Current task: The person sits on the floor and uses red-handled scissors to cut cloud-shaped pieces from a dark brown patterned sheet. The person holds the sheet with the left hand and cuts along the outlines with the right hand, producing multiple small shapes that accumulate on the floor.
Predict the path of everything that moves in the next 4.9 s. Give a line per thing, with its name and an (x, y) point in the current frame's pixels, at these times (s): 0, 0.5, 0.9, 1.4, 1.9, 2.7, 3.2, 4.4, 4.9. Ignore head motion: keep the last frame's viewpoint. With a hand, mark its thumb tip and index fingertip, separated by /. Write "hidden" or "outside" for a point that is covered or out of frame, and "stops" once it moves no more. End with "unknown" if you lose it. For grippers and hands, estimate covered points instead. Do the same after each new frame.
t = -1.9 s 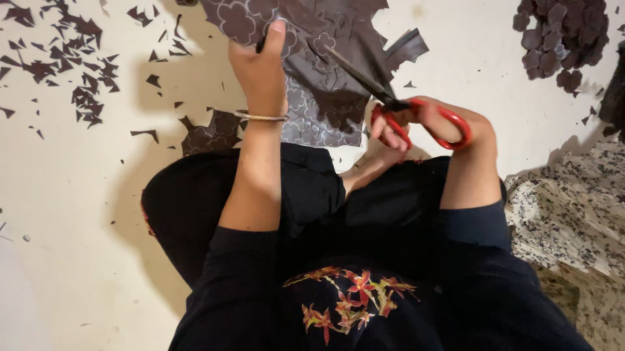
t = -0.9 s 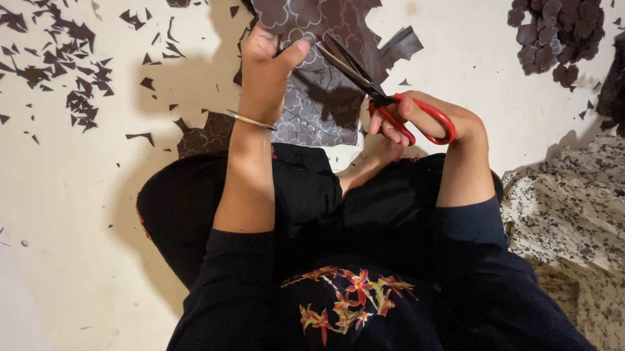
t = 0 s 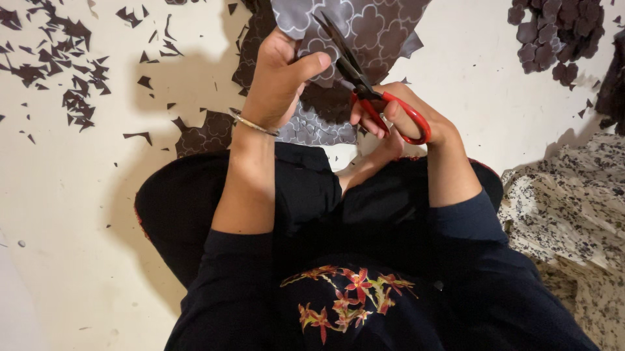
red-handled scissors: (364, 91) (363, 91) (363, 92) (365, 93) (364, 94) (363, 97) (356, 92) (434, 22) (440, 13)
dark brown patterned sheet: (347, 34) (347, 35) (342, 35) (342, 35) (339, 33) (339, 32) (341, 29) (316, 11) (327, 4)
left hand: (323, 60)/(325, 22) (332, 62)/(327, 33) (336, 62)/(330, 39) (334, 66)/(328, 40) (338, 70)/(330, 45) (336, 72)/(329, 45) (325, 62)/(312, 32) (346, 111)/(355, 64) (349, 77)/(354, 69)
right hand: (398, 109)/(358, 123) (394, 108)/(360, 124) (389, 112)/(365, 123) (399, 113)/(377, 124) (364, 106)/(367, 124) (410, 117)/(362, 130) (402, 119)/(350, 127) (383, 49)/(388, 51) (386, 45)/(378, 42)

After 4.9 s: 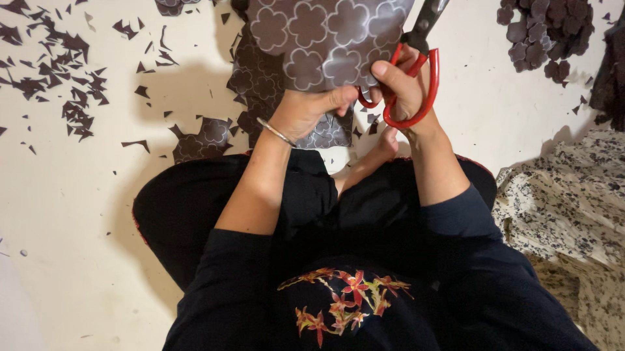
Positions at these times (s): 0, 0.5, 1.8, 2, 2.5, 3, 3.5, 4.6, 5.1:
red-handled scissors: (416, 41) (400, 50) (353, 89) (356, 92) (359, 94) (358, 94) (357, 93) (353, 90) (352, 88)
dark brown patterned sheet: (330, 35) (322, 46) (273, 55) (277, 56) (277, 58) (276, 58) (278, 58) (286, 60) (284, 59)
left hand: (348, 90)/(352, 83) (335, 72)/(339, 73) (326, 56)/(337, 50) (328, 59)/(331, 50) (328, 58)/(330, 47) (326, 59)/(331, 53) (327, 58)/(328, 47) (333, 62)/(343, 63) (333, 61)/(341, 62)
right hand: (376, 66)/(370, 62) (363, 80)/(358, 71) (366, 120)/(346, 110) (372, 122)/(350, 113) (381, 122)/(364, 117) (381, 120)/(367, 118) (378, 117)/(368, 118) (372, 115)/(363, 117) (367, 111)/(364, 118)

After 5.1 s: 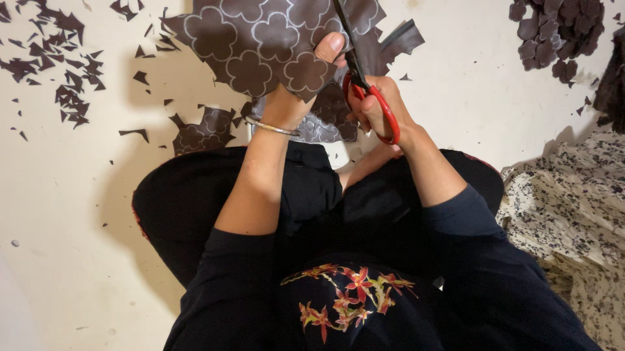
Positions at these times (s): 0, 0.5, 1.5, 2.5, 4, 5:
red-handled scissors: (356, 75) (355, 75) (409, 46) (432, 44) (362, 77) (365, 75)
dark brown patterned sheet: (277, 38) (277, 38) (317, 40) (356, 29) (311, 31) (313, 32)
left hand: (335, 41)/(344, 45) (334, 42)/(343, 43) (318, 73)/(314, 80) (344, 45)/(345, 38) (342, 39)/(336, 36) (344, 40)/(342, 38)
right hand: (373, 103)/(369, 111) (369, 102)/(363, 110) (370, 74)/(385, 75) (380, 51)/(399, 57) (376, 101)/(353, 96) (383, 99)/(359, 94)

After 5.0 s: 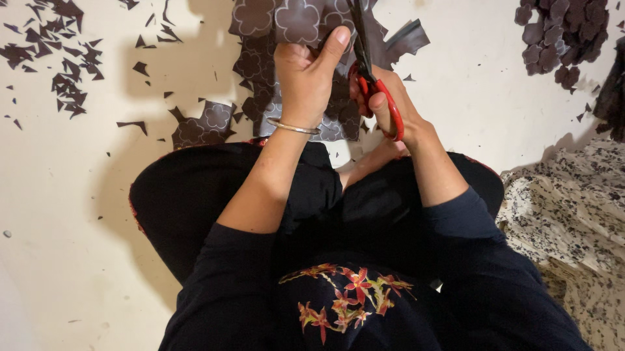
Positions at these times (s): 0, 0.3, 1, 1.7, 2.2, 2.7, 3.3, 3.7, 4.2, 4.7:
red-handled scissors: (366, 72) (367, 68) (374, 69) (378, 76) (369, 78) (369, 78) (373, 79) (373, 84) (379, 87) (376, 91)
dark brown patterned sheet: (309, 21) (307, 21) (312, 21) (319, 22) (329, 25) (327, 26) (325, 22) (326, 26) (325, 28) (330, 32)
left hand: (343, 32)/(342, 30) (341, 31)/(340, 33) (339, 34)/(334, 35) (332, 38)/(333, 37) (331, 44)/(330, 44) (330, 45)/(326, 54) (326, 46)/(324, 40) (319, 51)/(318, 50) (316, 54)/(315, 47) (313, 59)/(310, 54)
right hand: (385, 100)/(359, 94) (387, 98)/(367, 96) (389, 101)/(381, 94) (389, 104)/(391, 100) (383, 103)/(376, 108) (386, 102)/(384, 107) (387, 99)/(382, 108) (381, 109)/(372, 111) (386, 117)/(384, 112) (382, 106)/(378, 119)

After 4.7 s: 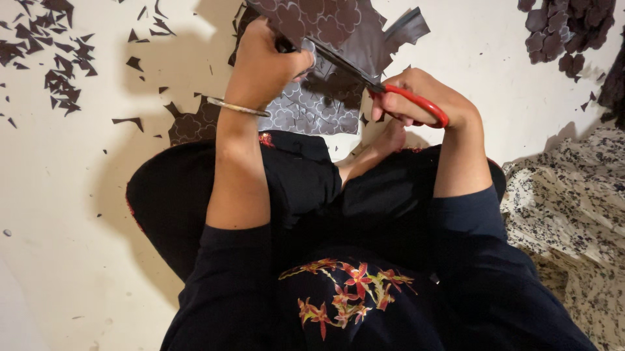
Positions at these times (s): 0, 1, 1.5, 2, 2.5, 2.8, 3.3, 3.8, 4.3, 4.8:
red-handled scissors: (375, 86) (376, 89) (378, 93) (378, 95) (380, 97) (379, 95) (392, 36) (398, 31) (387, 38) (356, 62)
dark brown patterned sheet: (327, 24) (341, 30) (342, 31) (346, 34) (349, 36) (351, 41) (314, 17) stops
small brown cloud-shaped piece: hidden (305, 63) (305, 64) (307, 68) (309, 71) (308, 71) (329, 37) (352, 54) (324, 34) (319, 25)
left hand: (310, 53)/(307, 48) (313, 70)/outside (317, 68)/outside (321, 74)/outside (320, 81)/outside (323, 80)/outside (335, 32)/(331, 3) (355, 55)/(356, 44) (326, 28)/(326, 23) (330, 24)/(321, 10)
right hand: (381, 102)/(378, 116) (395, 92)/(385, 125) (400, 95)/(391, 129) (420, 97)/(384, 133) (416, 103)/(397, 136) (390, 106)/(392, 132) (372, 59)/(367, 61) (366, 57)/(374, 57) (371, 55)/(365, 56) (346, 83)/(345, 77)

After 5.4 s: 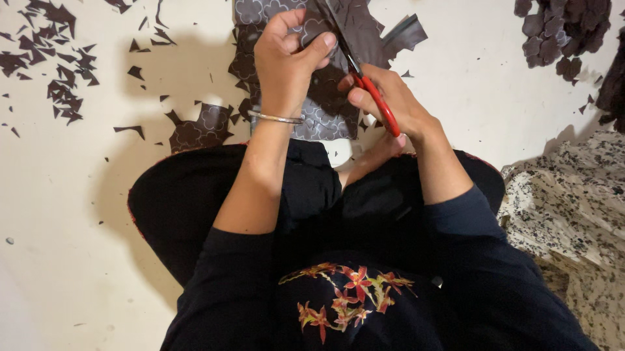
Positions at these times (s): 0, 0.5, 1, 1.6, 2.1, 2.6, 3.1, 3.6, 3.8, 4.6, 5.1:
small brown cloud-shaped piece: (318, 31) (318, 30) (322, 41) (320, 40) (323, 46) (321, 41) (321, 40) (319, 39) (319, 40) (309, 38) (316, 46)
left hand: (329, 35)/(312, 15) (330, 36)/(315, 15) (337, 45)/(320, 19) (331, 41)/(315, 21) (335, 47)/(324, 28) (332, 42)/(327, 34) (329, 31)/(330, 35) (327, 32)/(329, 35) (328, 31)/(328, 37) (324, 40)/(324, 39) (328, 42)/(325, 54)
right hand: (352, 97)/(347, 89) (358, 92)/(361, 101) (363, 100)/(354, 102) (374, 90)/(355, 108) (375, 100)/(343, 101) (359, 102)/(347, 93) (344, 95)/(354, 77) (357, 90)/(351, 87) (360, 91)/(354, 90) (358, 99)/(360, 75) (358, 103)/(359, 84)

